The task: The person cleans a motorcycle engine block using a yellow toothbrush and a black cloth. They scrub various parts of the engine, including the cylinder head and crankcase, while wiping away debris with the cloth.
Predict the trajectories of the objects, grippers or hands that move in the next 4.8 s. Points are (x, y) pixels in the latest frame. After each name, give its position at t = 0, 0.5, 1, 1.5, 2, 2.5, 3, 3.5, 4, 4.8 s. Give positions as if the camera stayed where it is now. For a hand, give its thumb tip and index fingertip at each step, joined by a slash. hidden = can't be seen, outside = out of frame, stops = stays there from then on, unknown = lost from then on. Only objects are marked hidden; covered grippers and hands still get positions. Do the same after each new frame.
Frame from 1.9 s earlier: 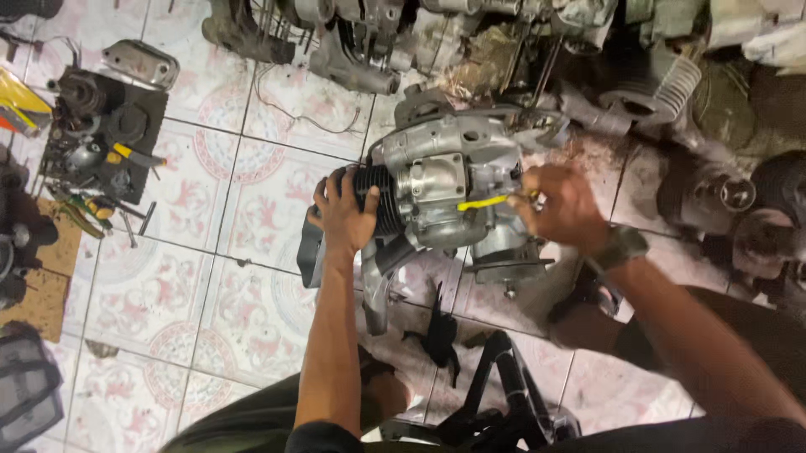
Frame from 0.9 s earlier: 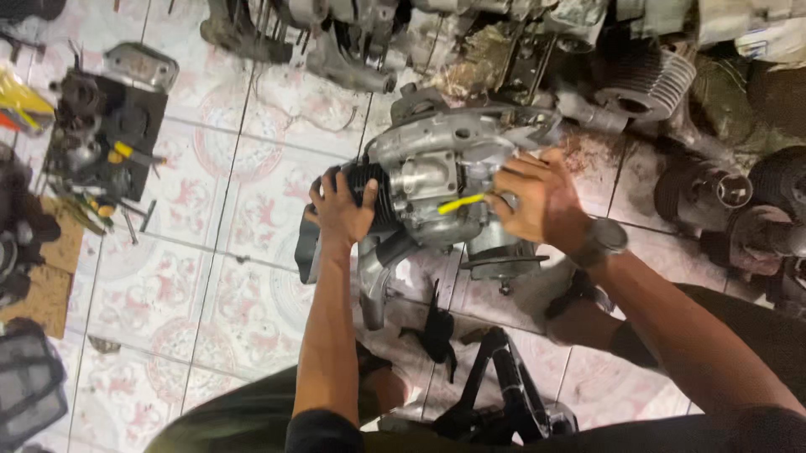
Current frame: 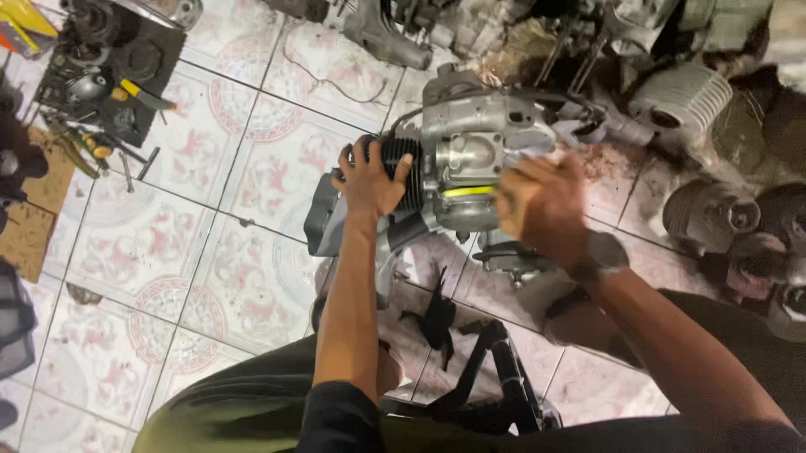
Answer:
yellow toothbrush: (481, 190) (476, 195) (483, 187) (472, 204) (469, 204) (467, 217) (472, 198) (475, 204) (469, 206) (487, 203)
right hand: (524, 177)/(527, 186) (491, 195)/(496, 195) (488, 219)/(494, 223) (489, 212)/(500, 212) (477, 207)/(493, 222) (486, 231)/(496, 239) (508, 231)/(505, 225) (516, 203)/(510, 202) (502, 208)/(497, 210) (515, 205)/(498, 211)

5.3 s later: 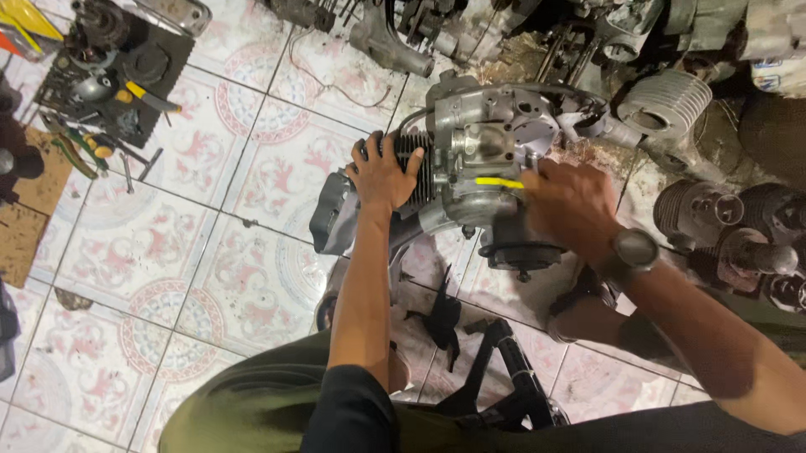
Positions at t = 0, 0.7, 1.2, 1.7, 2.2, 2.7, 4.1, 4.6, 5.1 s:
yellow toothbrush: (511, 184) (500, 190) (495, 187) (485, 185) (485, 185) (491, 184) (493, 191) (491, 182) (501, 179)
right hand: (505, 189)/(498, 185) (515, 202)/(520, 206) (507, 200)/(517, 211) (526, 209)/(527, 220) (503, 206)/(515, 216) (496, 205)/(506, 214) (497, 201)/(508, 209) (511, 187)/(521, 193) (522, 174)/(532, 180)

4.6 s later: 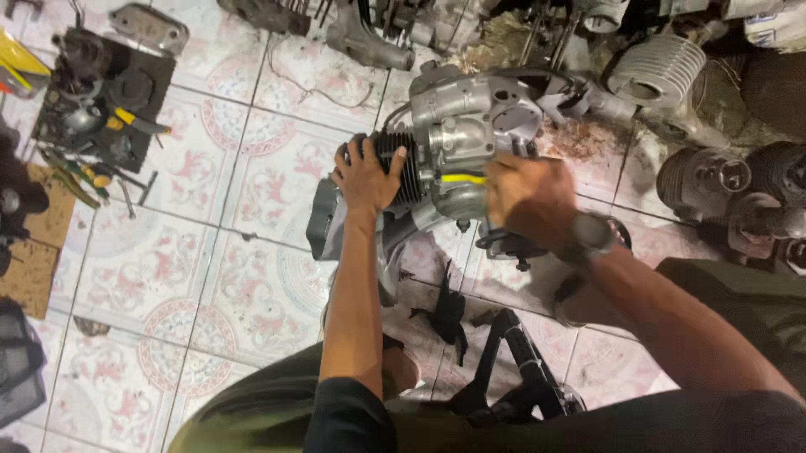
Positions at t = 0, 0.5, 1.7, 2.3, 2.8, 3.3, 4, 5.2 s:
yellow toothbrush: (476, 179) (486, 174) (475, 171) (474, 193) (476, 176) (471, 173) (486, 173) (499, 171)
left hand: (403, 154)/(374, 148) (403, 154)/(375, 145) (403, 150)/(375, 142) (405, 153)/(377, 148) (404, 151)/(374, 146) (402, 151)/(374, 143) (402, 150)/(375, 142) (385, 134)/(375, 138)
right hand: (496, 181)/(507, 187) (507, 167)/(517, 173) (496, 165)/(507, 170) (498, 173)/(509, 175) (484, 171)/(498, 170) (490, 179)/(504, 179) (500, 187)/(510, 182) (522, 171)/(530, 171)

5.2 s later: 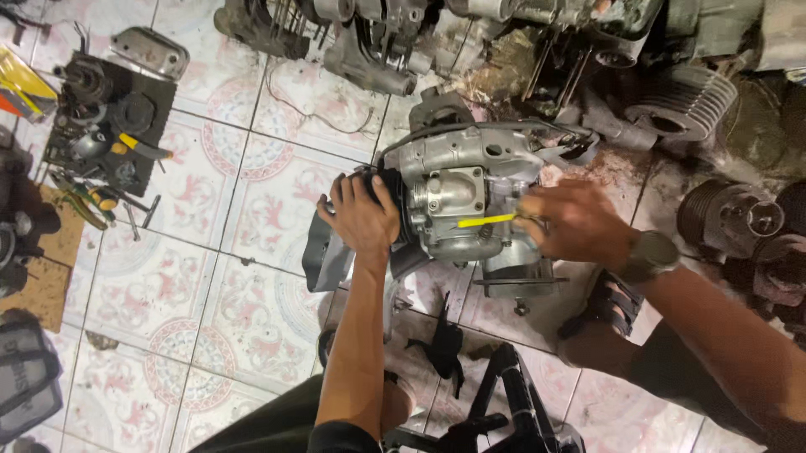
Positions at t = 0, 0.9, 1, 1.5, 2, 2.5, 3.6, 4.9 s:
yellow toothbrush: (495, 219) (516, 206) (505, 213) (500, 215) (504, 209) (515, 218) (526, 257) (525, 242)
right hand: (519, 220)/(529, 220) (528, 214)/(539, 210) (528, 215)/(542, 215) (524, 221)/(538, 220) (527, 221)/(542, 221) (535, 226)/(546, 228) (540, 239)/(549, 247) (537, 265)/(547, 261)

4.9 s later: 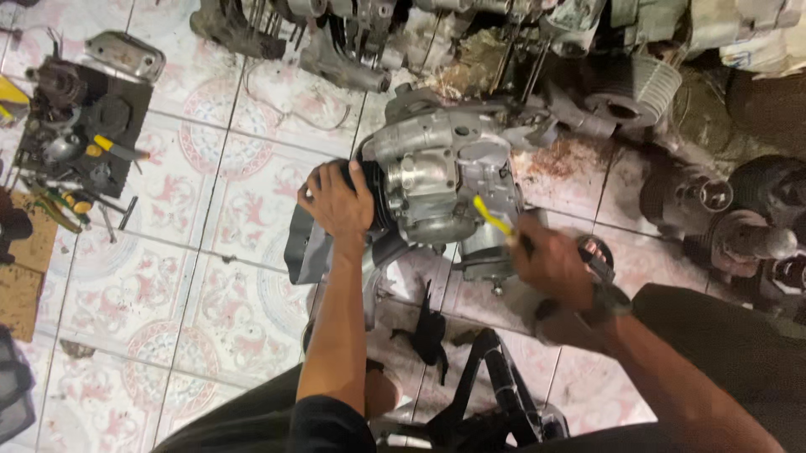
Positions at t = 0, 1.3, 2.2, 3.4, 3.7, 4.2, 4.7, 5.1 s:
yellow toothbrush: (496, 221) (485, 233) (486, 228) (486, 191) (485, 232) (483, 219) (476, 201) (482, 249)
left hand: (351, 166)/(345, 168) (392, 151)/(380, 129) (387, 132)/(378, 117) (393, 139)/(382, 128) (393, 146)/(381, 126) (388, 138)/(377, 119) (389, 142)/(377, 122) (389, 146)/(376, 128)
right hand: (508, 242)/(518, 238) (489, 250)/(490, 250) (493, 244)/(491, 241) (493, 236)/(495, 231) (493, 245)/(495, 243) (490, 244)/(489, 238) (482, 234)/(484, 229) (492, 267)/(494, 261)

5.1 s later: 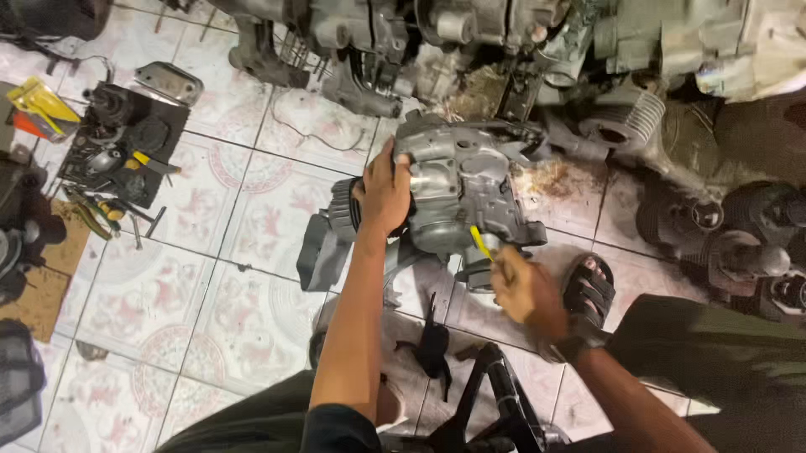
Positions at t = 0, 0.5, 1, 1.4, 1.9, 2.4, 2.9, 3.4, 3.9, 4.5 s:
yellow toothbrush: (482, 247) (464, 217) (459, 222) (434, 218) (441, 222) (445, 217) (445, 221) (465, 218) (458, 215) (442, 217)
left hand: (402, 143)/(390, 131) (372, 188)/(352, 173) stops
right hand: (491, 263)/(494, 258) (485, 229)/(478, 229) (475, 228)/(471, 223) (468, 230)/(455, 220) (471, 229)/(458, 217) (470, 224)/(464, 219) (473, 232)/(470, 233) (480, 228)/(478, 220) (463, 220)/(464, 213) (477, 226)/(454, 221)

